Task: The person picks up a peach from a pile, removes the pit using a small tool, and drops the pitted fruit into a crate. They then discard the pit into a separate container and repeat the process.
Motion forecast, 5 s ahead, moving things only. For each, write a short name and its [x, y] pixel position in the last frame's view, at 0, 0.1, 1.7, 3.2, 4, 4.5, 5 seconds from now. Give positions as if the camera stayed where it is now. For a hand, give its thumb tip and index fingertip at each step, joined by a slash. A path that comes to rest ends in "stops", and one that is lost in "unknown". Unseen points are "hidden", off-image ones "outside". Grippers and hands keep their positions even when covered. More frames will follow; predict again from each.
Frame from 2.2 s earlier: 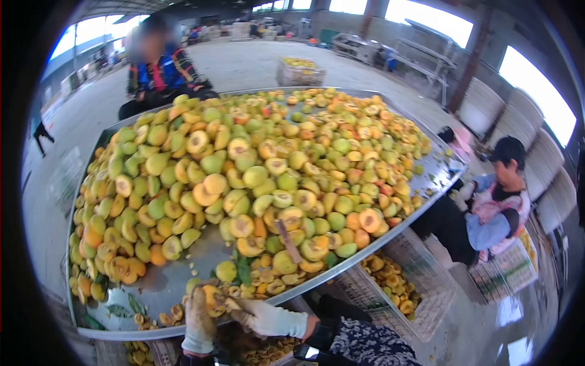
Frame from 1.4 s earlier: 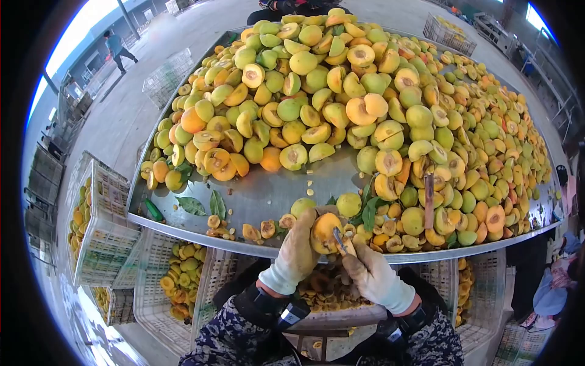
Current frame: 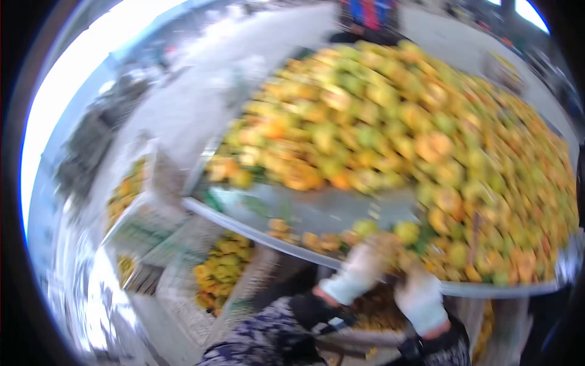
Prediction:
pitting tool with light wooden handle: hidden hidden hidden [400, 269] [408, 244] stops
small knife with dark brown handle: [473, 238] [473, 238] [473, 238] [473, 238] [476, 221] [409, 263] [391, 262]
yellow-orange peach half: [388, 251] [391, 247] [391, 251] [396, 255] [369, 224] [369, 231] [389, 245]
left hand: [386, 263]/[393, 244] [392, 252]/[390, 234] [391, 261]/[396, 237] [399, 246]/[404, 234] [354, 210]/[366, 200] [350, 219]/[377, 206] [386, 237]/[390, 225]
right hand: [401, 280]/[404, 264] [405, 279]/[409, 259] [388, 290]/[391, 276] [401, 277]/[393, 285] [445, 222]/[452, 210] [399, 273]/[399, 267] [391, 274]/[403, 266]

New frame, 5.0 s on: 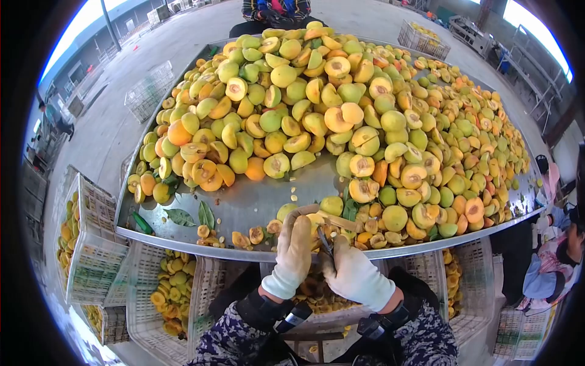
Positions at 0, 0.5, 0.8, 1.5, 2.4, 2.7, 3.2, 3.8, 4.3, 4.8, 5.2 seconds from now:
pitting tool with light wooden handle: [338, 221] [338, 221] [338, 221] [338, 221] [338, 221] [338, 221] [338, 221] [338, 221] [338, 221] [326, 222] [331, 245]
small knife with dark brown handle: [325, 243] [322, 249] [327, 247] hidden [324, 250] [326, 248] [324, 249] [392, 209] [360, 198] [393, 212] [393, 212]
yellow-orange peach half: [312, 229] [315, 229] [313, 232] hidden [313, 231] [316, 232] [322, 230] [265, 246] [172, 290] hidden hidden
orange peach half: [204, 171] [204, 171] [204, 171] [204, 171] [204, 171] [204, 171] [204, 171] [204, 171] [204, 171] [204, 171] [253, 201]
left hand: [305, 221]/[309, 207] [316, 219]/[313, 210] [305, 217]/[312, 211] [315, 233]/[316, 211] [303, 222]/[305, 212] [308, 219]/[314, 215] [310, 211]/[329, 216] [235, 236]/[263, 224] [141, 287]/[160, 267] [189, 194]/[175, 173] [245, 203]/[241, 179]
right hand: [324, 257]/[335, 246] [319, 260]/[327, 253] [321, 262]/[319, 264] [325, 264]/[329, 250] [309, 261]/[312, 273] [311, 263]/[316, 270] [313, 260]/[311, 274] [383, 225]/[394, 222] [349, 208]/[357, 201] [326, 232]/[331, 221] [326, 258]/[326, 247]

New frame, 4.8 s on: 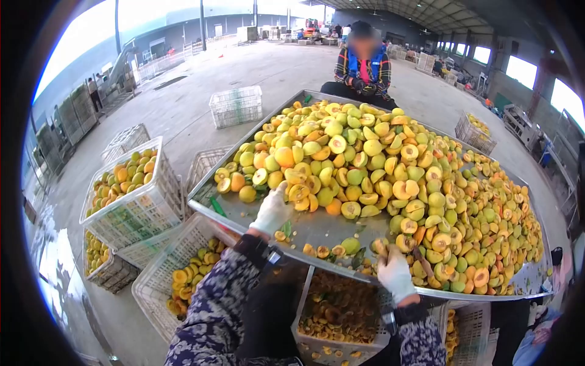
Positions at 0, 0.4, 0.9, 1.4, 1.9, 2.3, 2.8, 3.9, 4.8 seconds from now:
pitting tool with light wooden handle: [382, 251] [385, 262] [387, 265] [389, 249] stops
small knife with dark brown handle: [421, 261] [421, 261] [421, 261] [420, 247] [379, 255] [380, 258] [379, 258] [379, 261] [380, 263]
orange peach half: [298, 193] [345, 222] [377, 250] [373, 240] [374, 247] stops
left hand: [292, 203]/[285, 184] [346, 219]/[344, 205] [373, 239]/[378, 233] [366, 229]/[373, 224] [372, 237]/[377, 230] [376, 237]/[380, 233] [374, 242]/[379, 235] [376, 246]/[378, 232] [377, 251]/[380, 236]
right hand: [381, 256]/[386, 250] [385, 264]/[382, 262] [387, 268]/[391, 263] [417, 255]/[421, 248] [377, 265]/[380, 261] [374, 268]/[377, 263] [375, 267]/[377, 260] [372, 270]/[374, 257] [371, 271]/[379, 266]

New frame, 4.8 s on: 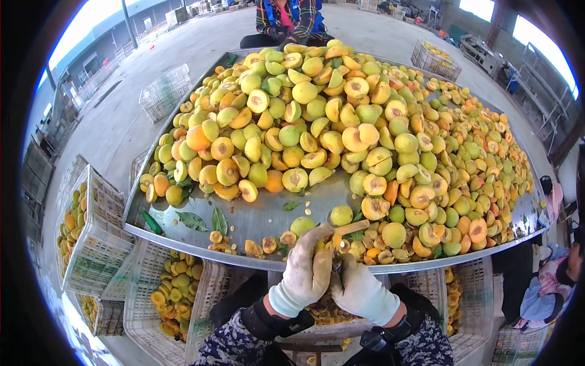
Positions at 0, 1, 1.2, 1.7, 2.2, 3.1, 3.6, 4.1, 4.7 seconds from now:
small knife with dark brown handle: [337, 263] [340, 244] [321, 253] [318, 259] [321, 252] [337, 267] [334, 263] [326, 267] [337, 263]
orange peach half: [327, 245] [300, 233] [296, 233] [310, 244] [311, 235] [322, 243] [314, 243] [307, 244] [319, 249]
left hand: [325, 253]/[327, 228] [301, 244]/[295, 211] [299, 242]/[294, 209] [314, 253]/[305, 225] [316, 248]/[309, 214] [322, 253]/[320, 218] [309, 244]/[317, 218] [309, 253]/[302, 217] [310, 263]/[315, 219]
right hand: [326, 276]/[337, 266] [338, 254]/[333, 261] [318, 267]/[314, 276] [315, 272]/[319, 266] [321, 274]/[331, 262] [333, 280]/[326, 293] [325, 280]/[324, 290] [329, 279]/[319, 296] [323, 294]/[330, 282]

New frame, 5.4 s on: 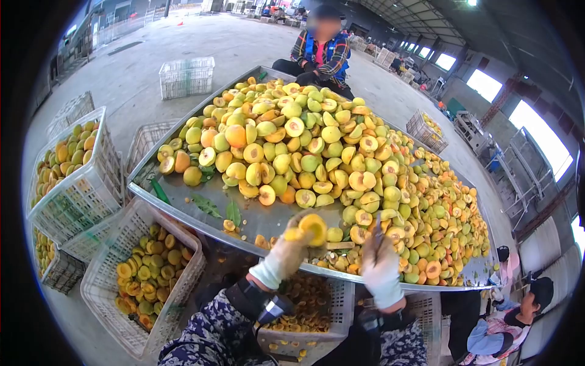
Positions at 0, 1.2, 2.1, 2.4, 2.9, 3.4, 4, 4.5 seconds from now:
pitting tool with light wooden handle: [338, 245] [367, 260] [348, 252] [345, 254] [343, 257] [346, 259] [363, 269] [356, 309]
small knife with dark brown handle: [378, 233] [380, 249] stops
yellow peach half with red blush: [267, 195] [296, 210] [341, 243] [341, 245] [338, 248] [340, 248] [353, 255] [343, 276]
left hand: [312, 235]/[312, 211] [300, 214]/[294, 205] [345, 247]/[341, 229] [340, 251]/[341, 231] [335, 250]/[340, 233] [338, 256]/[343, 232] [357, 249]/[359, 243] [350, 271]/[353, 270]
right hand: [367, 243]/[372, 247] [370, 264]/[361, 267] [347, 262]/[351, 257] [343, 267]/[349, 260] [342, 267]/[349, 263] [345, 266]/[348, 265] [373, 264]/[354, 276] [366, 309]/[351, 323]

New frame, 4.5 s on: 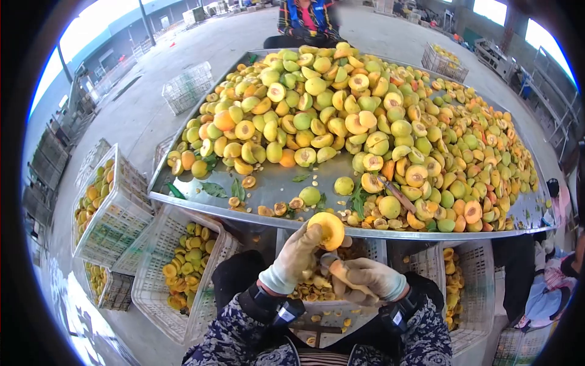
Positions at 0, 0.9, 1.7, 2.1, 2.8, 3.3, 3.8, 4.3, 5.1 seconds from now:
pitting tool with light wooden handle: [340, 271] [371, 238] [357, 206] [353, 198] [341, 210] [334, 217] [332, 215] [333, 210] [343, 258]
yellow-green peach half: [305, 156] [306, 155] [340, 194] [335, 199] [331, 198] [326, 206] [325, 205] [328, 201] [336, 235]
left hand: [316, 223]/[337, 222] [307, 153]/[296, 152] [337, 203]/[340, 179] [333, 200]/[327, 180] [333, 208]/[328, 178] [326, 213]/[337, 193] [321, 208]/[326, 195] [325, 205]/[331, 188] [332, 235]/[337, 211]
right hand: [346, 271]/[337, 288] [368, 246]/[371, 240] [357, 212]/[350, 218] [354, 200]/[348, 215] [338, 221]/[345, 214] [330, 226]/[331, 222] [328, 222]/[329, 223] [332, 215]/[327, 231] [358, 255]/[344, 277]

